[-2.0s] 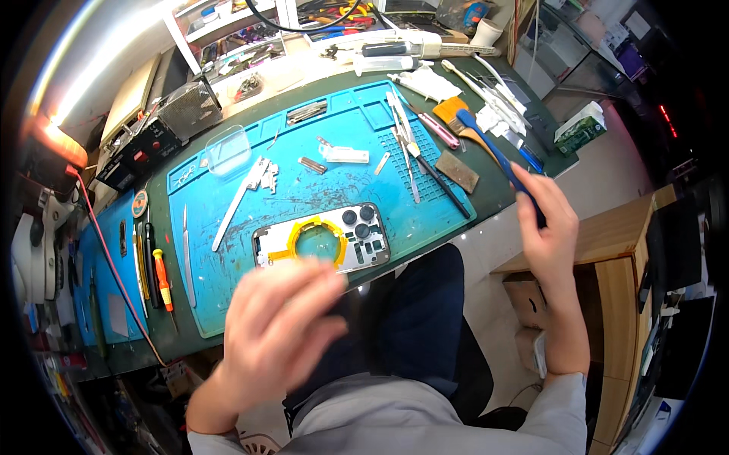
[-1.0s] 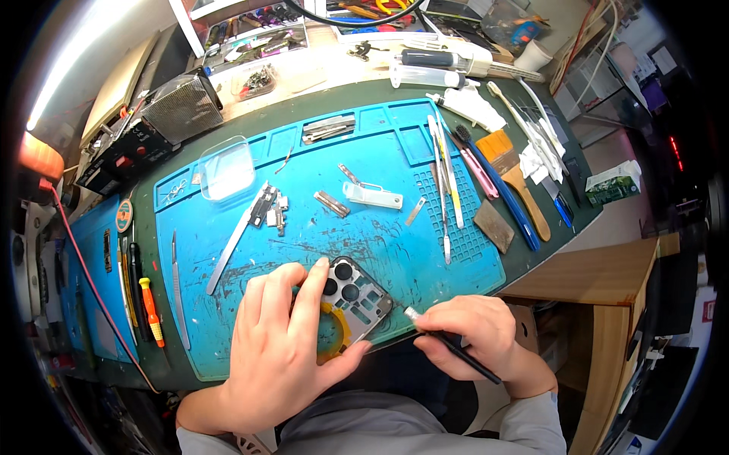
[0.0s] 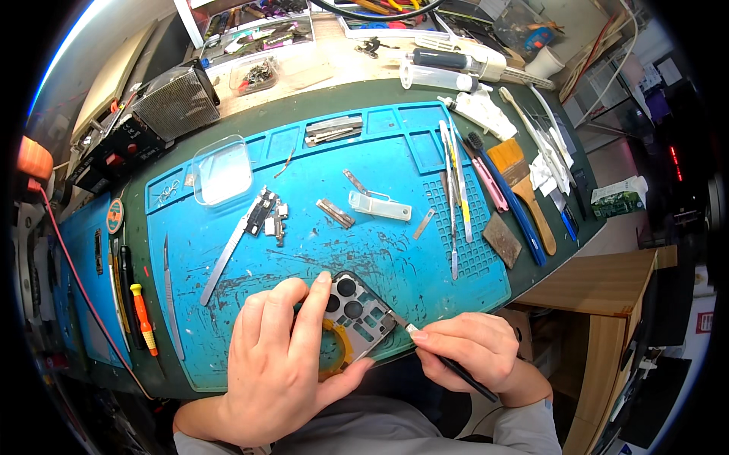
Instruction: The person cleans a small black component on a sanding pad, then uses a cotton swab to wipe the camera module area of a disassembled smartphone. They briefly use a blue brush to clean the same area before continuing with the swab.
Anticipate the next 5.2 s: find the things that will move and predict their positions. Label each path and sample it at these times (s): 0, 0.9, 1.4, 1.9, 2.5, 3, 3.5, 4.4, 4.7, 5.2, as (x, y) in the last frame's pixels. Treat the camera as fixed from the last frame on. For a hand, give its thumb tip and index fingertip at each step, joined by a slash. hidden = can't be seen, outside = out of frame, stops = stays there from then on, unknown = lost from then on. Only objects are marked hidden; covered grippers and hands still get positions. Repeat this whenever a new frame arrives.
black-handled precision knife: (447, 361) (443, 361) (443, 361) (442, 362) (441, 360) (441, 360) (441, 360) (434, 316) (418, 311) (439, 309)
left hand: (347, 365)/(322, 281) (348, 365)/(323, 281) (348, 365)/(323, 279) (349, 365)/(324, 281) (349, 364)/(324, 281) (349, 365)/(324, 281) (349, 365)/(324, 281) (349, 356)/(327, 276) (355, 353)/(327, 277) (354, 352)/(325, 277)
right hand: (422, 345)/(416, 332) (419, 346)/(413, 334) (421, 345)/(413, 334) (418, 346)/(413, 333) (419, 343)/(412, 331) (419, 344)/(412, 332) (418, 343)/(412, 331) (393, 313)/(394, 294) (405, 303)/(392, 292) (401, 309)/(409, 298)

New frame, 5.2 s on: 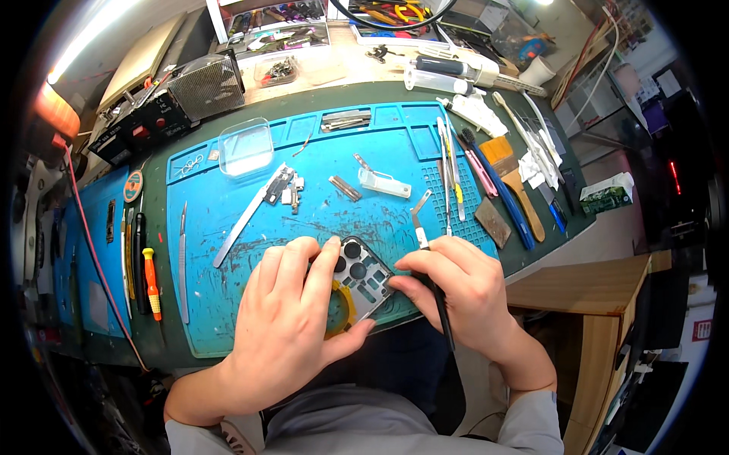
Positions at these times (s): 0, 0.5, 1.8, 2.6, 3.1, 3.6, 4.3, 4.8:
black-handled precision knife: (435, 283) (418, 281) (446, 341) (432, 344) (429, 343) stops
left hand: (354, 325)/(332, 247) (358, 323)/(335, 247) (357, 353)/(337, 310) (334, 348)/(361, 307) (332, 349)/(361, 309) unknown
right hand: (400, 281)/(408, 269) (401, 277)/(403, 268) (414, 353)/(414, 317) (406, 334)/(404, 312) (405, 334)/(404, 311) (406, 334)/(404, 313) (400, 334)/(402, 315) (398, 334)/(400, 315)

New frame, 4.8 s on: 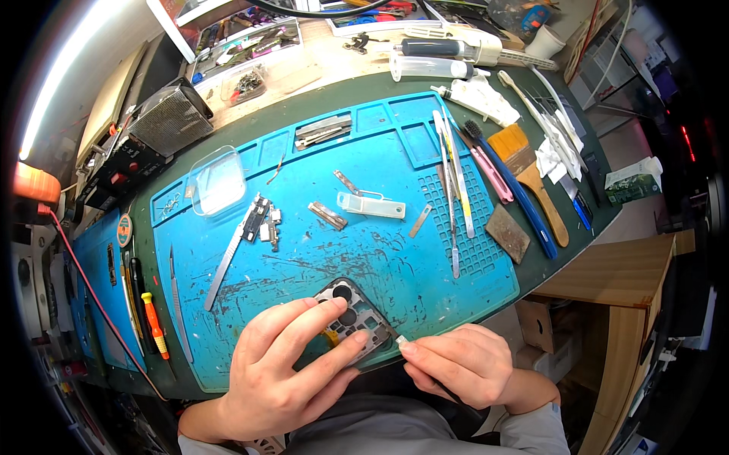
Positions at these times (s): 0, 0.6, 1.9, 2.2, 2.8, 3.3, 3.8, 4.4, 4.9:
disassembled smartphone housing: (325, 341) (326, 341) (313, 340) (298, 339) (299, 338) (299, 338) (299, 338) (302, 333) (303, 331)
black-handled precision knife: (433, 377) (437, 376) (460, 356) (448, 392) (438, 387) stops
right hand: (404, 362)/(402, 347) (410, 360)/(406, 345) (431, 368)/(441, 330) (425, 398)/(419, 388) (416, 386)/(403, 381) (417, 385)/(401, 381) (418, 384)/(400, 381) stops

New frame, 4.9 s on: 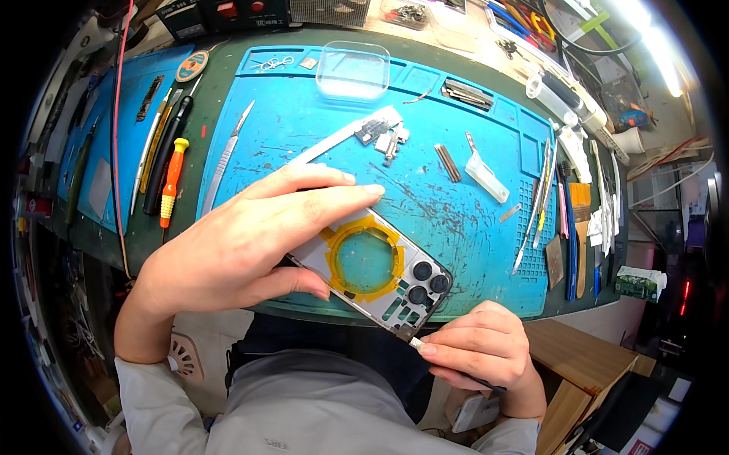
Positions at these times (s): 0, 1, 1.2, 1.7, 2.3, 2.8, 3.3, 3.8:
right hand: (428, 360)/(422, 348) (437, 353)/(424, 350) (436, 353)/(423, 348) (436, 351)/(421, 346) stops

